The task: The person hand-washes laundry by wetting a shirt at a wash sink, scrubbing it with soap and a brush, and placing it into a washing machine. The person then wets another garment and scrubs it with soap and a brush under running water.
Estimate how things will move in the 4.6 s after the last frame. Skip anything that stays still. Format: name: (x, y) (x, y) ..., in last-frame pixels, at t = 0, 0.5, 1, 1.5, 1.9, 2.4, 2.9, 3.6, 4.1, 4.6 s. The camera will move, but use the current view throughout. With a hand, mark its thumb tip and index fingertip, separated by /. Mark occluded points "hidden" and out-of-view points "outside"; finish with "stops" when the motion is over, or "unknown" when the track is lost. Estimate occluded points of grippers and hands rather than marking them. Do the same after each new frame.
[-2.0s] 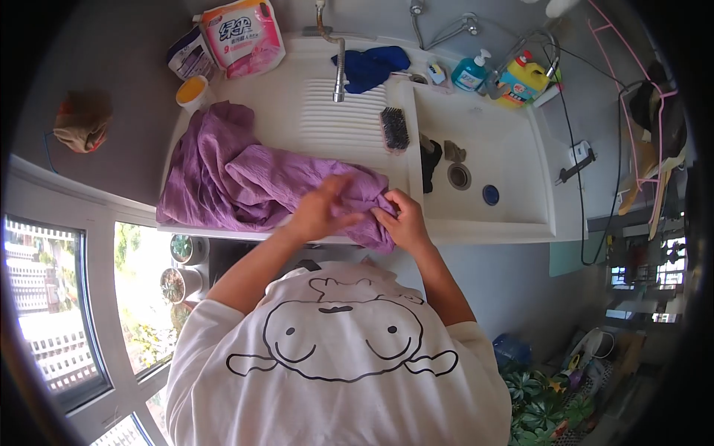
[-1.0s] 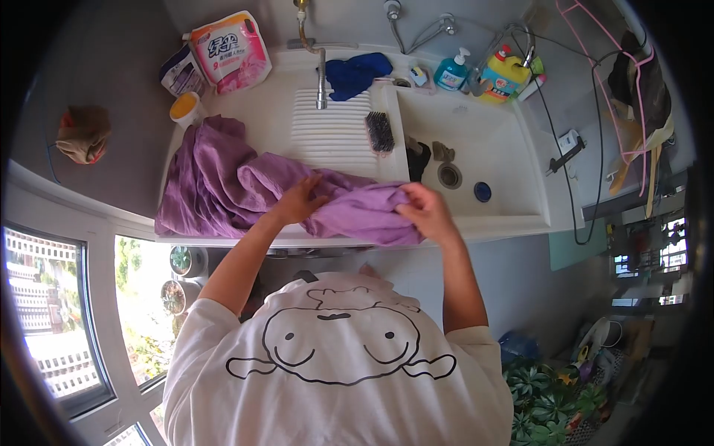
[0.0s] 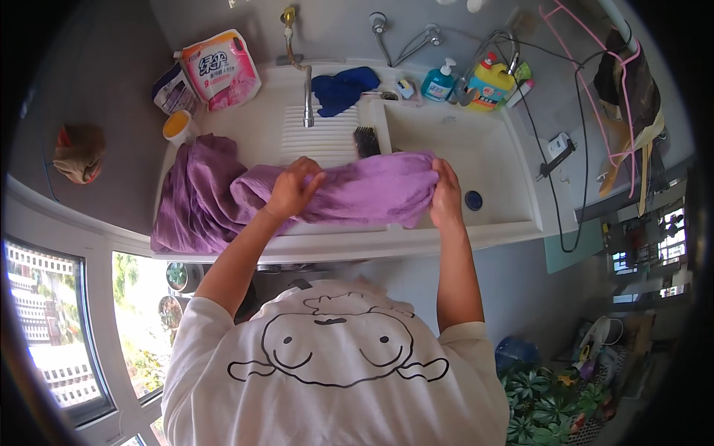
purple garment: (268, 192) (255, 196) (267, 193) (269, 207) (265, 200) (258, 165) (256, 176) (255, 153) (259, 167) (256, 176)
pink scrub brush: (366, 142) (366, 142) (366, 142) (366, 142) (366, 142) (366, 142) (366, 142) (344, 128) (299, 143) (285, 133)
left hand: (324, 186)/(322, 174) (305, 165)/(332, 162) (317, 183)/(332, 168) (258, 190)/(257, 170) (250, 184)/(252, 176) (231, 150)/(226, 136) (206, 158)/(211, 145) (254, 205)/(251, 196) (263, 241)/(265, 236) (267, 223)/(260, 211)
right hand: (436, 161)/(427, 165) (359, 227)/(369, 191) (434, 168)/(435, 173) (405, 186)/(429, 164) (426, 164)/(428, 159) (388, 84)/(398, 78) (384, 114)/(384, 111) (352, 157)/(368, 122) (324, 152)/(320, 149) (348, 141)/(354, 131)

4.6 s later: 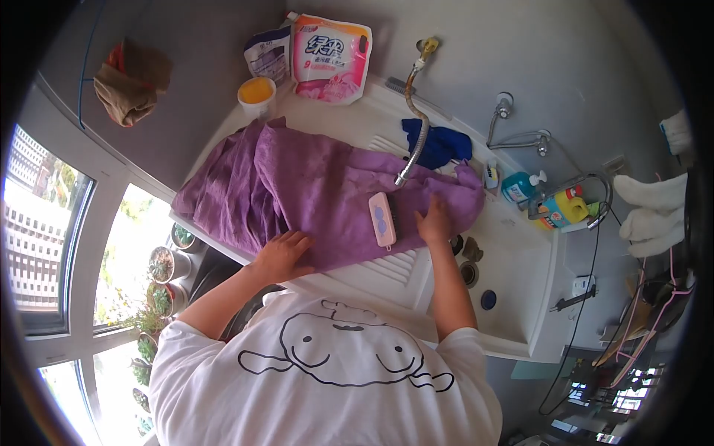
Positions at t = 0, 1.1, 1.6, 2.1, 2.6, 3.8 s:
purple garment: (318, 198) (326, 216) (327, 221) (330, 200) (312, 196) (327, 215)
left hand: (311, 259)/(310, 244) (315, 220)/(320, 201) (337, 183)/(339, 170) (247, 159)/(243, 147) (317, 227)/(317, 210) (306, 191)/(301, 181)
right hand: (420, 207)/(429, 199) (409, 197)/(420, 189) (433, 204)/(439, 197) (437, 195)/(441, 192) (416, 39)/(429, 49) (430, 178)/(431, 176)

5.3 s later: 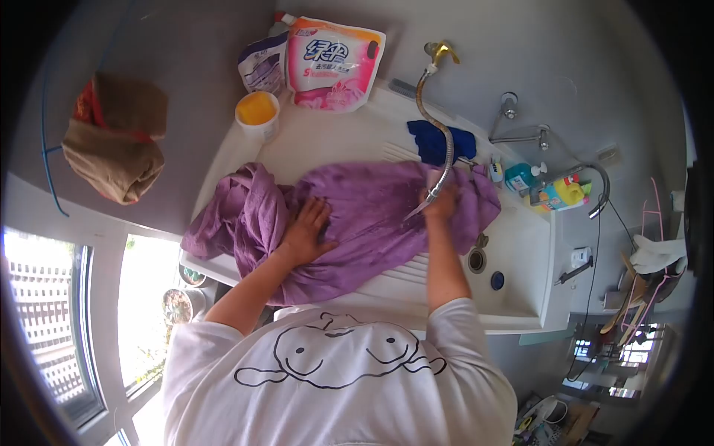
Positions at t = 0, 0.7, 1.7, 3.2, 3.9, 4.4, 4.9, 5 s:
purple garment: (340, 226) (347, 229) (345, 217) (353, 223) (353, 210) (338, 209) (340, 226) (344, 228)
pink scrub brush: (436, 184) (363, 193) (398, 187) (446, 182) (369, 185) (384, 208) (389, 204) (433, 181)
left hand: (333, 246)/(324, 208) (351, 214)/(344, 186) (286, 184)/(287, 176) (328, 226)/(331, 220) (358, 224)/(349, 181) (364, 268)/(379, 239) (371, 296)/(388, 289) (372, 299)/(388, 292)
right hand: (428, 188)/(439, 177) (359, 204)/(369, 189) (394, 196)/(403, 182) (441, 186)/(456, 175) (369, 199)/(380, 174) (381, 224)/(385, 200) (391, 222)/(393, 202) (429, 191)/(435, 178)

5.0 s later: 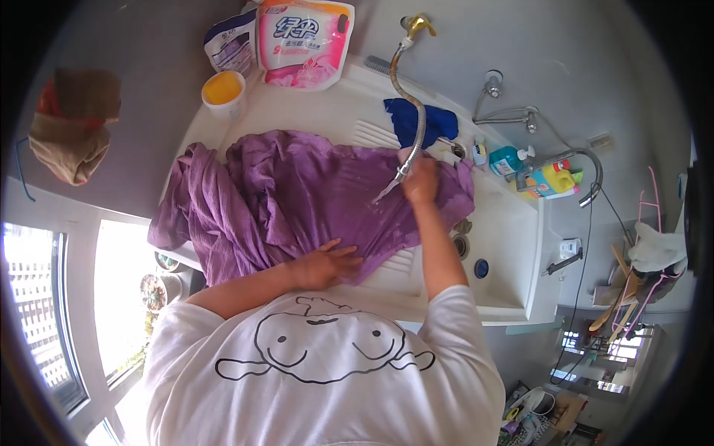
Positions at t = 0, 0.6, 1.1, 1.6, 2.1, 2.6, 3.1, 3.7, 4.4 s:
purple garment: (310, 206) (308, 201) (312, 212) (312, 207) (316, 207) (323, 208) (319, 191) (320, 189) (322, 183)
pink scrub brush: (409, 159) (428, 162) (434, 171) (423, 172) (413, 175) (382, 168) (351, 172) (460, 185) (468, 146)
left hand: (339, 282)/(356, 276) (353, 254)/(359, 236) (327, 214)/(313, 160) (327, 210)/(312, 159) (324, 204)/(315, 164) (318, 206)/(314, 200) (262, 161)/(261, 156) (312, 159)/(315, 144) (310, 131)/(309, 114)
right hand: (404, 169)/(410, 155) (418, 167)/(433, 152) (419, 177)/(433, 163) (415, 181)/(426, 163) (398, 185)/(416, 165) (373, 184)/(385, 162) (346, 190)/(357, 164) (458, 178)/(471, 174) (470, 139)/(475, 141)

